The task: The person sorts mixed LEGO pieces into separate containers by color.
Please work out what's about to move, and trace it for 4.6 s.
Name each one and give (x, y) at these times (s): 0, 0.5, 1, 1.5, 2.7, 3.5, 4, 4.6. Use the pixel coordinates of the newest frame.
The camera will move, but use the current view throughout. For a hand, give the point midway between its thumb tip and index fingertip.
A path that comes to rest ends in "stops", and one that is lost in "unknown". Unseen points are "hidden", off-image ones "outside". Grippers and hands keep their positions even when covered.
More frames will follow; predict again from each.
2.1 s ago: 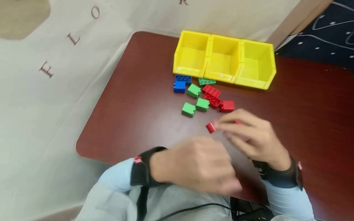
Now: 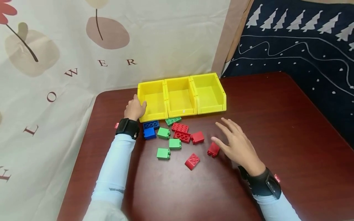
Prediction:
red square brick: (213, 149) (214, 149) (215, 152) (215, 153) (199, 85) (199, 90) stops
right hand: (217, 133) (212, 146) (211, 155) (211, 155) (199, 88) (200, 87) (200, 119) (195, 143)

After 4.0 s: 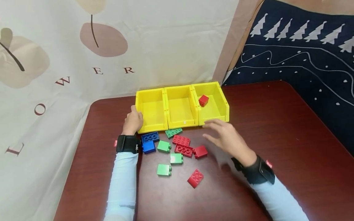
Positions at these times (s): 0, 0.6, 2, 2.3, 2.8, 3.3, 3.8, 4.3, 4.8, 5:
red square brick: (200, 152) (197, 153) (212, 109) (208, 100) (206, 110) stops
right hand: (205, 132) (200, 158) (211, 110) (208, 104) (205, 111) (206, 112) (205, 114) (192, 150) (188, 157) (188, 157)

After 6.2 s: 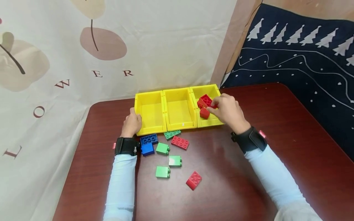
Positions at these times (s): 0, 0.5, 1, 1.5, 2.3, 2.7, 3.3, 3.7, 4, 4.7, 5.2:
flat red 2x4 plate: (207, 101) (203, 95) stops
flat red 2x4 plate: (180, 142) (180, 142) (180, 142) (180, 142) (180, 142) (179, 142) (179, 142) (180, 143) (186, 129) (204, 106) (203, 105)
right hand: (210, 110) (207, 101) (204, 101) (205, 99) (192, 132) (184, 149) (185, 149) (185, 149) (191, 136) (211, 110) (208, 111)

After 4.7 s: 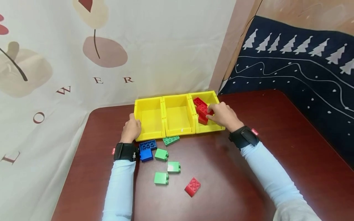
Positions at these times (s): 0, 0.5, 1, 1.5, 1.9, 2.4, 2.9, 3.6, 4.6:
red curved brick: (192, 187) (192, 187) (192, 187) (192, 187) (192, 187) (190, 189) (191, 188) (194, 183) (204, 103)
right hand: (209, 115) (206, 116) (206, 115) (207, 116) (197, 164) (192, 191) (192, 192) (193, 186) (202, 104)

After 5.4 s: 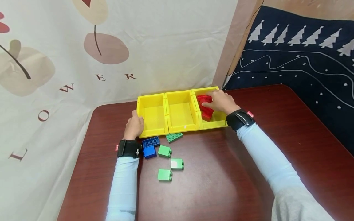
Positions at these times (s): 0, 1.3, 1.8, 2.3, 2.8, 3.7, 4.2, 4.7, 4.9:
green square brick: (177, 164) (176, 163) (175, 163) (185, 147) (211, 108) (185, 105) (178, 114) stops
right hand: (205, 100) (175, 169) (176, 166) (187, 151) (211, 111) (185, 107) (181, 116) (171, 120) (164, 137)

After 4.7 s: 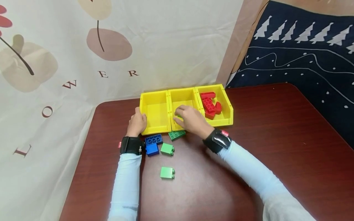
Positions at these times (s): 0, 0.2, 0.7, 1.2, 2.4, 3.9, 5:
green square brick: (168, 149) (168, 149) (165, 149) (165, 148) (182, 105) stops
green square brick: (168, 173) (168, 173) (168, 173) (168, 173) (168, 173) (168, 173) (171, 151)
right hand: (175, 118) (167, 135) (167, 154) (168, 154) (183, 108) (168, 161) (174, 156)

